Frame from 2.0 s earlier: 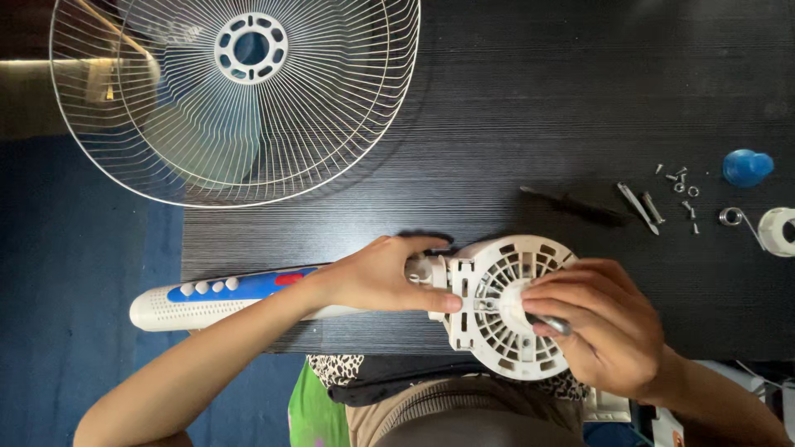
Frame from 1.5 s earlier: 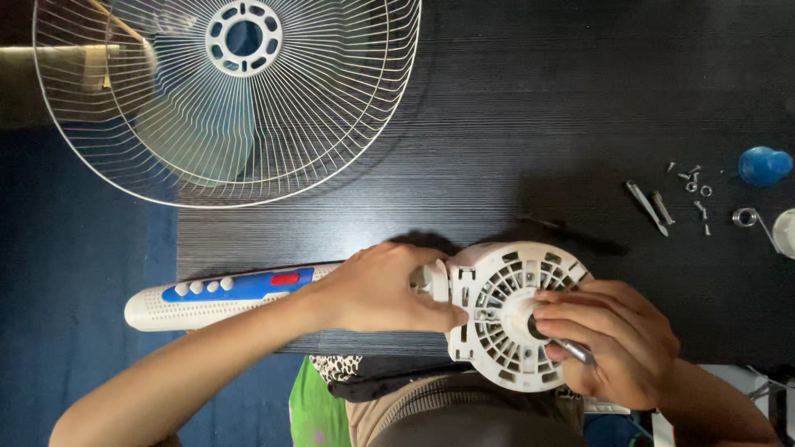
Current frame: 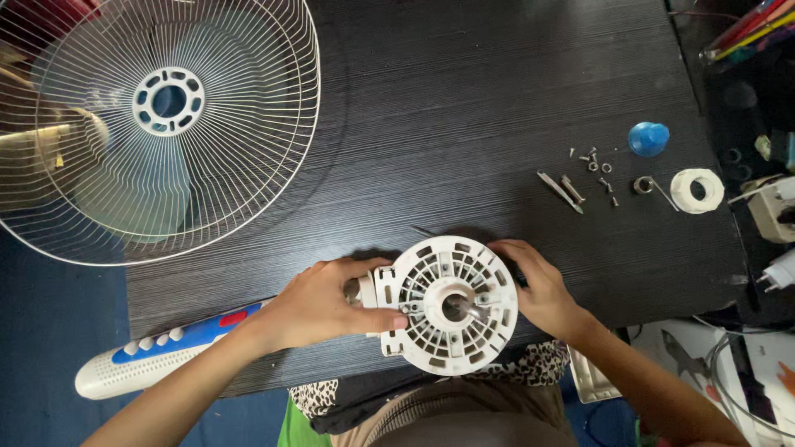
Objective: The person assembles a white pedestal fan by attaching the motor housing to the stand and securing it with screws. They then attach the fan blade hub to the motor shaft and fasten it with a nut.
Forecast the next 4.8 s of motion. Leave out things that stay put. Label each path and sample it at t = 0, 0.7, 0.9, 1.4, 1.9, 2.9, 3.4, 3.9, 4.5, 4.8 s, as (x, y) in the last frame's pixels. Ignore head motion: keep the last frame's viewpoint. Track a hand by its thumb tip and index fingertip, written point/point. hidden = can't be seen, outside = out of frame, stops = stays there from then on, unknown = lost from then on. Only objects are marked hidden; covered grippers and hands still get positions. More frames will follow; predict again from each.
white fan motor housing with stand column: (435, 305) (441, 311) (445, 312) (448, 314) (450, 313) (443, 322) (446, 308) stops
black-handled screwdriver: (499, 258) (589, 163) (587, 162) (439, 266) (418, 258) (491, 196) (514, 177) (521, 228) (491, 348) (473, 341)
left hand: (403, 327)/(391, 272) (406, 332)/(391, 269) (409, 333)/(391, 272) (410, 334)/(391, 273) (412, 330)/(384, 282) (409, 327)/(386, 285) stops
right hand: (489, 283)/(494, 245) (575, 159)/(586, 155) (571, 155)/(577, 154) (444, 309)/(425, 305) (434, 311)/(425, 312) (434, 317)/(437, 308) (505, 203)/(511, 192) (529, 240)/(525, 221) (565, 373)/(540, 318) (537, 361)/(516, 313)

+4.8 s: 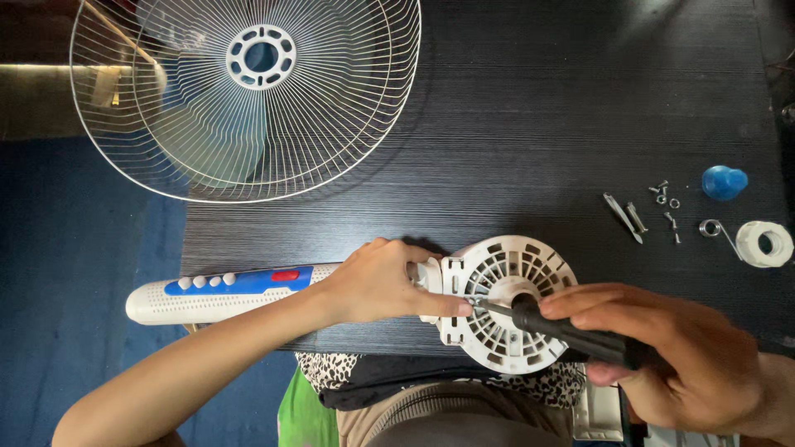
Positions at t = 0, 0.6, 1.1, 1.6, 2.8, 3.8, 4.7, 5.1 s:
white fan motor housing with stand column: (493, 300) (485, 307) (483, 291) (486, 296) (478, 284) (475, 278) (475, 274) (480, 273)
black-handled screwdriver: (565, 330) (508, 330) (520, 322) (509, 320) (520, 344) (511, 333) (505, 337) (508, 355)
left hand: (464, 315)/(436, 276) (458, 315)/(432, 269) (457, 316)/(430, 277) (455, 310)/(431, 272) (454, 304)/(432, 266) stops
right hand: (589, 371)/(584, 318) (523, 387)/(507, 348) (509, 393)/(510, 356) (518, 367)/(502, 340) (511, 374)/(503, 392) (497, 373)/(488, 366) (476, 362)/(489, 333) (495, 345)/(497, 343)

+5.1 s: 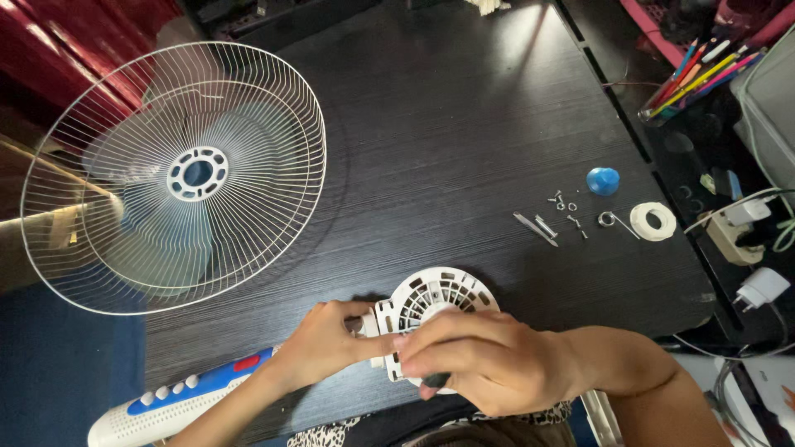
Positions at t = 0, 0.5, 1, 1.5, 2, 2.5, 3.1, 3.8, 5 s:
white fan motor housing with stand column: (422, 314) (425, 317) (423, 314) (432, 329) stops
black-handled screwdriver: (434, 375) (438, 378) (438, 353) (540, 341) (569, 330) (600, 335) (653, 333) (663, 330) hidden
left hand: (401, 343)/(382, 325) (399, 346)/(385, 317) (403, 339)/(385, 315) (398, 342)/(385, 311) (393, 344)/(380, 315) (392, 340)/(379, 295) (398, 328)/(388, 283) (378, 316)/(384, 286) (375, 315)/(383, 289)
right hand: (427, 371)/(415, 365) (442, 375)/(415, 364) (433, 354)/(426, 337) (570, 384)/(608, 359) (615, 366)/(665, 338) (649, 369)/(705, 341) (723, 361)/(760, 322) (722, 359)/(750, 324) outside/(694, 432)

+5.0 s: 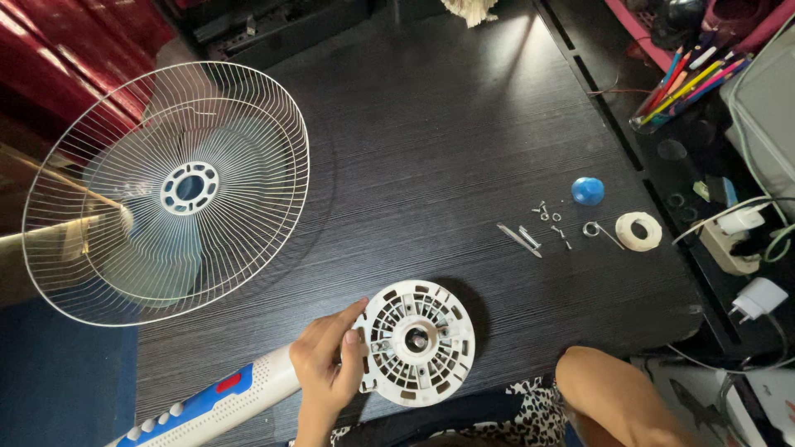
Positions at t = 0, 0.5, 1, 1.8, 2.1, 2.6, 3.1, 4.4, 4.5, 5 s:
white fan motor housing with stand column: (405, 343) (406, 343) (408, 340) (407, 337) (402, 326) (405, 324) (405, 330) (407, 337) stops
black-handled screwdriver: hidden hidden hidden (523, 304) (535, 293) (612, 228) (578, 218) (460, 290) (455, 295) (465, 287)
small silver screw: hidden hidden hidden hidden hidden hidden (555, 214) (422, 304) (420, 308) (416, 305)
left hand: (353, 327)/(361, 300) (352, 327)/(361, 300) (355, 324)/(363, 299) (357, 325)/(364, 298) (350, 319)/(359, 294) (350, 311)/(361, 290) stops

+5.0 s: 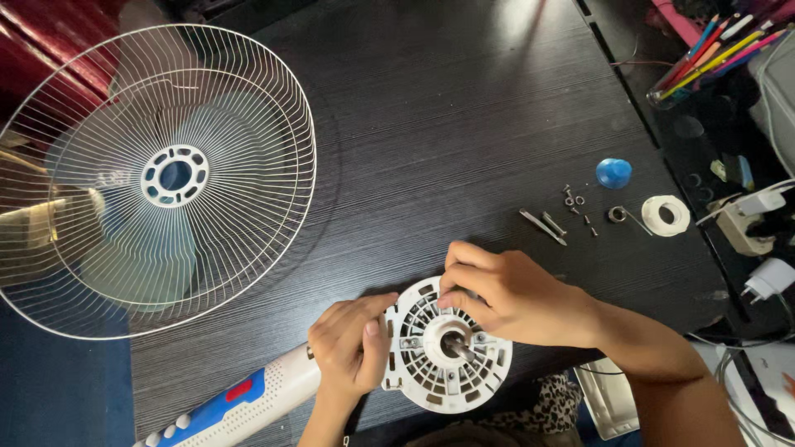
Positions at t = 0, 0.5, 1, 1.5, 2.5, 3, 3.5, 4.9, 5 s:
white fan motor housing with stand column: (436, 343) (436, 345) (435, 346) (439, 348) (440, 350) (455, 341) (441, 289) (444, 299) (444, 299)
black-handled screwdriver: (502, 291) (521, 286) (546, 279) (495, 309) (471, 305) (484, 295) (457, 248) (461, 245) (461, 253)
left hand: (375, 313)/(391, 296) (375, 315)/(390, 298) (373, 316)/(389, 299) (377, 317)/(391, 302) (422, 313)/(427, 270) (456, 368)/(452, 252) (454, 303)/(440, 224) (471, 269)/(480, 230) (472, 273)/(480, 241)
right hand: (446, 305)/(447, 297) (438, 309)/(445, 293) (503, 275)/(513, 294) (582, 275)/(550, 313) (453, 332)/(454, 296) (473, 333)/(482, 268) (474, 275)/(476, 244) (464, 263)/(462, 223) (457, 267)/(458, 237)

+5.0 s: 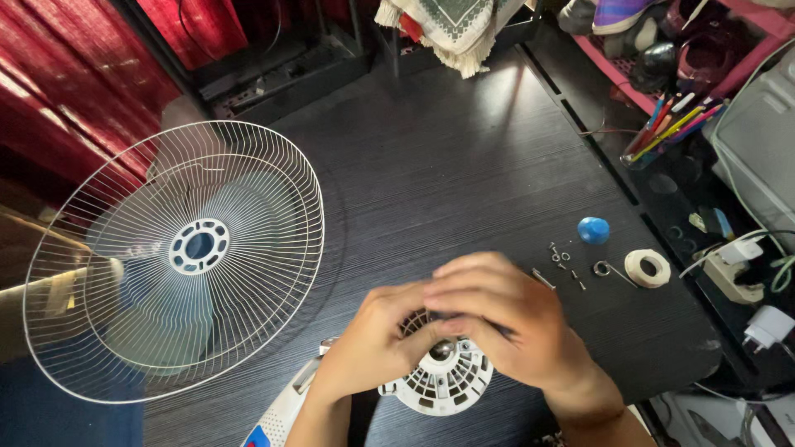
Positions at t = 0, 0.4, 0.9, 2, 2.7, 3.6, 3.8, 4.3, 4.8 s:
black-handled screwdriver: (447, 313) (440, 306) (451, 308) (446, 310) (452, 312) (652, 259) (599, 234) (568, 242) (535, 346)
small silver screw: hidden hidden hidden hidden hidden hidden hidden (552, 246) (477, 342)
left hand: (460, 331)/(465, 302) (446, 314)/(456, 292) (453, 332)/(459, 297) (458, 322)/(449, 295) (457, 339)/(451, 294) (446, 382)/(447, 279) stops
right hand: (444, 325)/(440, 298) (452, 315)/(443, 294) (441, 332)/(446, 293) (442, 317)/(443, 301) (450, 317)/(448, 302) (655, 241)/(651, 227) (574, 228)/(580, 217) (551, 243)/(559, 241) (500, 348)/(495, 335)

